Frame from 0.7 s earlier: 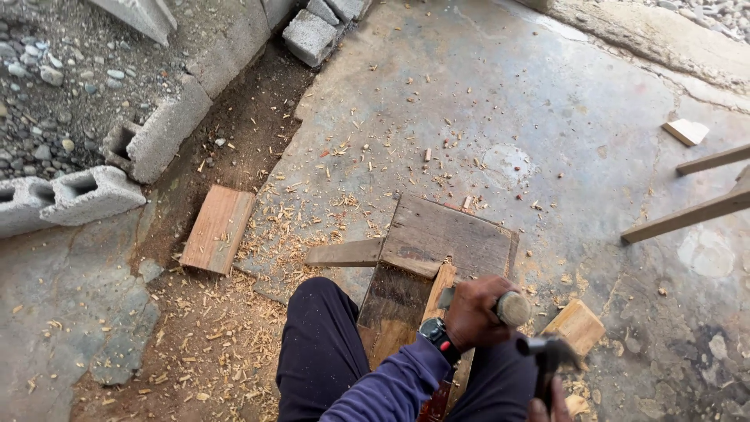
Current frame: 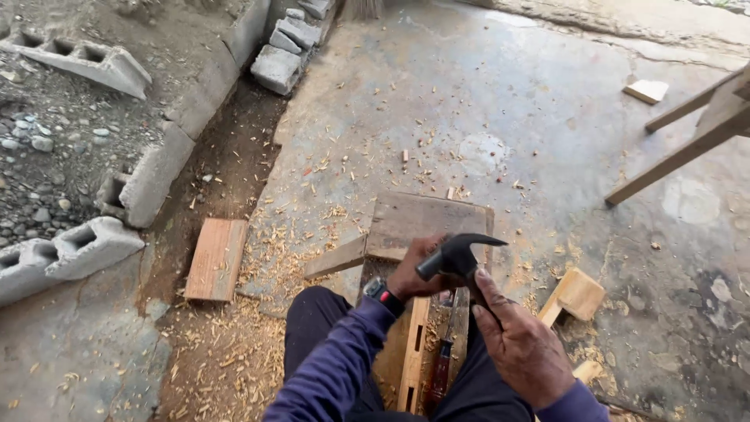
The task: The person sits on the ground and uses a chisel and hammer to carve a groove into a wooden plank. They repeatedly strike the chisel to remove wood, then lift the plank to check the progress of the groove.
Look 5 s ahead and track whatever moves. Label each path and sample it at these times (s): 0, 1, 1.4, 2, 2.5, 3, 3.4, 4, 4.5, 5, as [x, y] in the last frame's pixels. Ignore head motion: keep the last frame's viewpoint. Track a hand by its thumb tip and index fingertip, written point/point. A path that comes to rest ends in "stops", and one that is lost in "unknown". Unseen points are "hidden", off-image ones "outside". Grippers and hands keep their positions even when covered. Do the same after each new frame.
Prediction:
black claw hammer: [465, 267] [481, 266] [494, 283] [509, 269] [466, 279] [469, 287] [510, 336] [492, 340] [481, 341] [481, 330]
chisel with round wooden handle: hidden [440, 248] [444, 256] [444, 263] [438, 263] [438, 267] [437, 267] [435, 267] [418, 213] [396, 214]
left hand: [468, 274]/[467, 253] [458, 276]/[449, 257] [464, 266]/[457, 252] [469, 275]/[460, 259] [465, 284]/[461, 266] [464, 281]/[460, 259] [464, 279]/[452, 265] [463, 275]/[450, 267] [438, 202]/[429, 205] [422, 216]/[406, 192]
right hand: [479, 312]/[482, 266] [489, 322]/[496, 280] [500, 337]/[511, 296] [522, 328]/[536, 287] [483, 324]/[488, 284] [482, 330]/[488, 292] [504, 375]/[520, 349] [485, 376]/[499, 355] [476, 376]/[489, 355] [477, 363]/[489, 343]

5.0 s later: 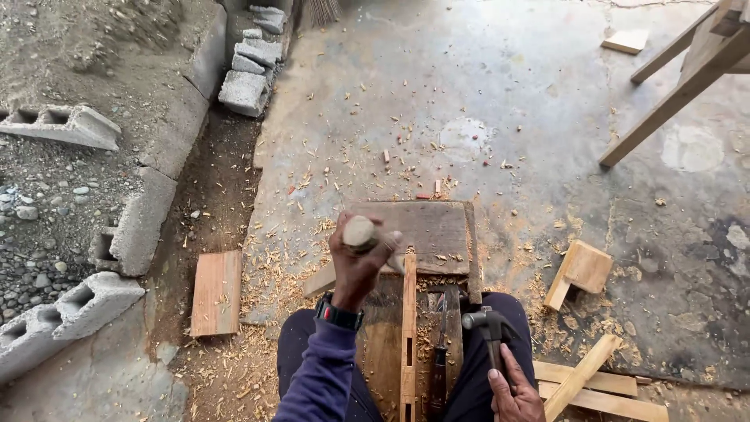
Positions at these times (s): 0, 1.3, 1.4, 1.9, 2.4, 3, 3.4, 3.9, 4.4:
black claw hammer: [492, 338] [491, 339] [491, 340] [490, 338] [491, 339] [493, 337] [496, 284] [459, 280] [520, 263]
chisel with round wooden handle: [369, 243] [387, 271] [387, 272] [389, 269] [394, 275] [400, 273] [409, 271] [408, 264] [421, 266]
left hand: [395, 240]/[375, 218] [412, 272]/[405, 267] [412, 272]/[405, 267] [416, 270]/[407, 265] [421, 278]/[412, 275] [429, 279]/[420, 277] [438, 278]/[428, 272] [437, 289]/[422, 252] [456, 288]/[442, 251]
right hand: [492, 374]/[503, 349] [490, 373]/[498, 350] [490, 374]/[498, 351] [489, 373]/[498, 350] [489, 372]/[499, 351] [493, 373]/[501, 349] [503, 337]/[508, 296] [483, 340]/[493, 284] [529, 332]/[546, 275]

